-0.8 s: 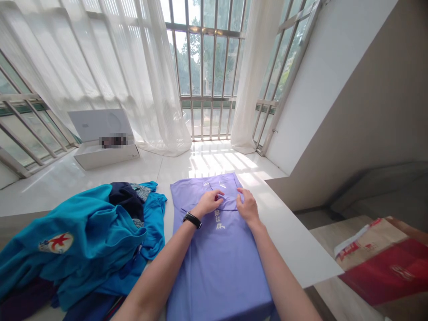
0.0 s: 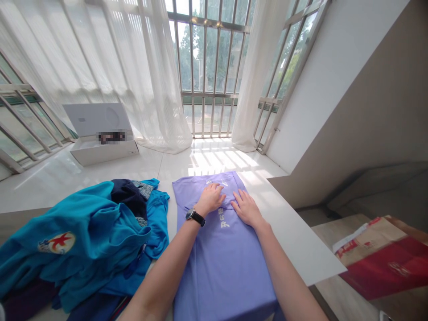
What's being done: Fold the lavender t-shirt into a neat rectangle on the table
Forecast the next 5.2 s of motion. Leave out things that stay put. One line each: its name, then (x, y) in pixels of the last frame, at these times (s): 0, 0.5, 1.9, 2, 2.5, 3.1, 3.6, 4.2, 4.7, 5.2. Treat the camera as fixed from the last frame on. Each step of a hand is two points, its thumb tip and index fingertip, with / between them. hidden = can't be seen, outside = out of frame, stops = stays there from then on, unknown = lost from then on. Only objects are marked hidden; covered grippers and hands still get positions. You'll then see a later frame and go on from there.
left hand: (224, 196)/(224, 189) (226, 198)/(221, 187) (229, 180)/(230, 178) (227, 181)/(226, 180) (223, 175)/(222, 176) (219, 179)/(220, 178) (240, 190)/(238, 181) (239, 188)/(236, 179) (219, 188)/(217, 173) (189, 288)/(190, 260)
right hand: (232, 203)/(234, 193) (232, 202)/(236, 190) (235, 199)/(241, 188) (236, 198)/(243, 188) (239, 196)/(248, 187) (252, 195)/(250, 190) (241, 198)/(247, 190) (242, 197)/(246, 190) (252, 191)/(251, 187) (254, 192)/(253, 187)

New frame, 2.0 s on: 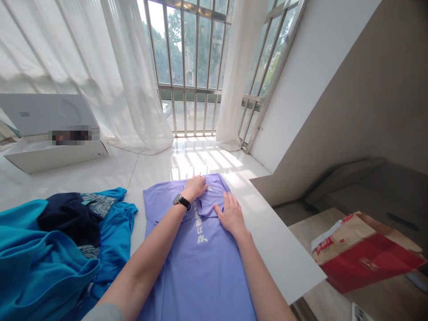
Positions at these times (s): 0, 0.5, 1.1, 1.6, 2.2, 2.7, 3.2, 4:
lavender t-shirt: (199, 248) (199, 247) (200, 248) (201, 248) (201, 249) (198, 259) (198, 259) (193, 275)
left hand: (207, 186)/(206, 185) (203, 179)/(202, 181) (199, 184)/(200, 183) (221, 196)/(219, 185) (220, 194)/(218, 182) (194, 198)/(193, 180) outside/(154, 294) outside
right hand: (216, 205)/(224, 193) (219, 202)/(230, 192) (233, 200)/(232, 194) (222, 204)/(229, 194) (223, 203)/(228, 194) (233, 196)/(233, 191) (235, 197)/(235, 191) (228, 266)/(231, 236)

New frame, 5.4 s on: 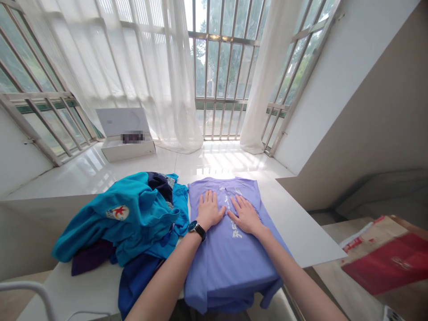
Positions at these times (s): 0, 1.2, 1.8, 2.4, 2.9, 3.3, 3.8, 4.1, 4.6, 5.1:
lavender t-shirt: (231, 239) (238, 239) (236, 241) (234, 241) (233, 240) (239, 241) (243, 249) (240, 245) (239, 238) (240, 238)
left hand: (225, 206)/(216, 193) (229, 203)/(220, 191) (253, 199)/(251, 193) unknown
right hand: (229, 212)/(232, 198) (304, 188)/(298, 187) (279, 197)/(276, 197) (310, 247)/(319, 258) (285, 245)/(288, 250) (324, 279)/(321, 272) outside (337, 314)/(337, 318) (280, 194)/(283, 197) (293, 202)/(297, 203)

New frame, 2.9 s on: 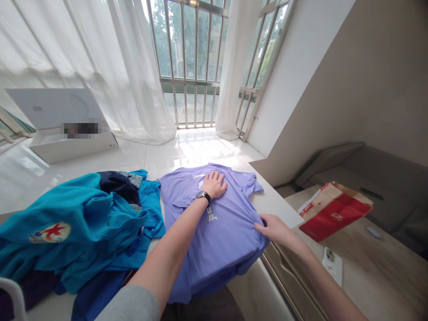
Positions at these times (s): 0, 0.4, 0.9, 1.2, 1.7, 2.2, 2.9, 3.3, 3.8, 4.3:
lavender t-shirt: (212, 227) (218, 227) (222, 234) (219, 231) (217, 226) stops
left hand: (227, 183)/(224, 175) (227, 183)/(224, 174) (227, 183)/(224, 175) (227, 181)/(225, 175) (217, 225)/(209, 205) (212, 241)/(205, 217) (211, 241)/(205, 218) (210, 241)/(205, 218) (210, 237)/(205, 214) (209, 237)/(204, 215)
right hand: (257, 224)/(259, 227) (287, 245)/(285, 239) (299, 281)/(296, 279) (296, 268)/(295, 271) (252, 177)/(255, 179) (263, 183)/(267, 183) (271, 190)/(274, 187) (230, 179)/(229, 174) (207, 176)/(210, 168) (260, 174)/(264, 178)

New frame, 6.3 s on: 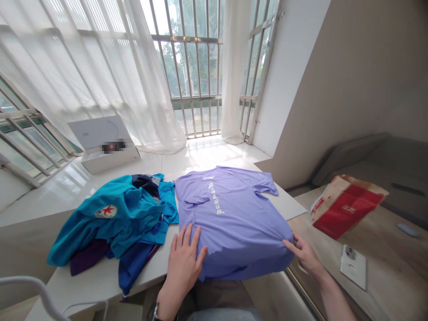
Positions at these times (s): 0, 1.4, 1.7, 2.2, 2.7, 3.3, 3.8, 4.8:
lavender t-shirt: (229, 220) (225, 220) (229, 220) (227, 218) (225, 218) (224, 219) (221, 219) (219, 219)
left hand: (201, 245)/(199, 228) (213, 186)/(208, 179) unknown
right hand: (282, 240)/(279, 234) (283, 184)/(284, 187) (266, 185)/(273, 187) (265, 175)/(269, 176) (238, 178)/(238, 169) (239, 194)/(242, 183) (242, 192)/(242, 186) (244, 192)/(244, 183)

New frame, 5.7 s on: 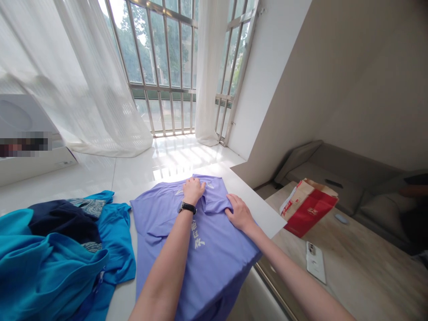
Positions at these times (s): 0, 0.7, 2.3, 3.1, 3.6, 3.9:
left hand: (203, 183)/(200, 182) (195, 185)/(197, 185) (223, 194)/(221, 188) (221, 192)/(221, 188) (213, 186)/(214, 182) (194, 190)/(190, 189)
right hand: (227, 208)/(225, 195) (232, 209)/(232, 206) (268, 258)/(269, 258) (266, 312)/(259, 299) unknown

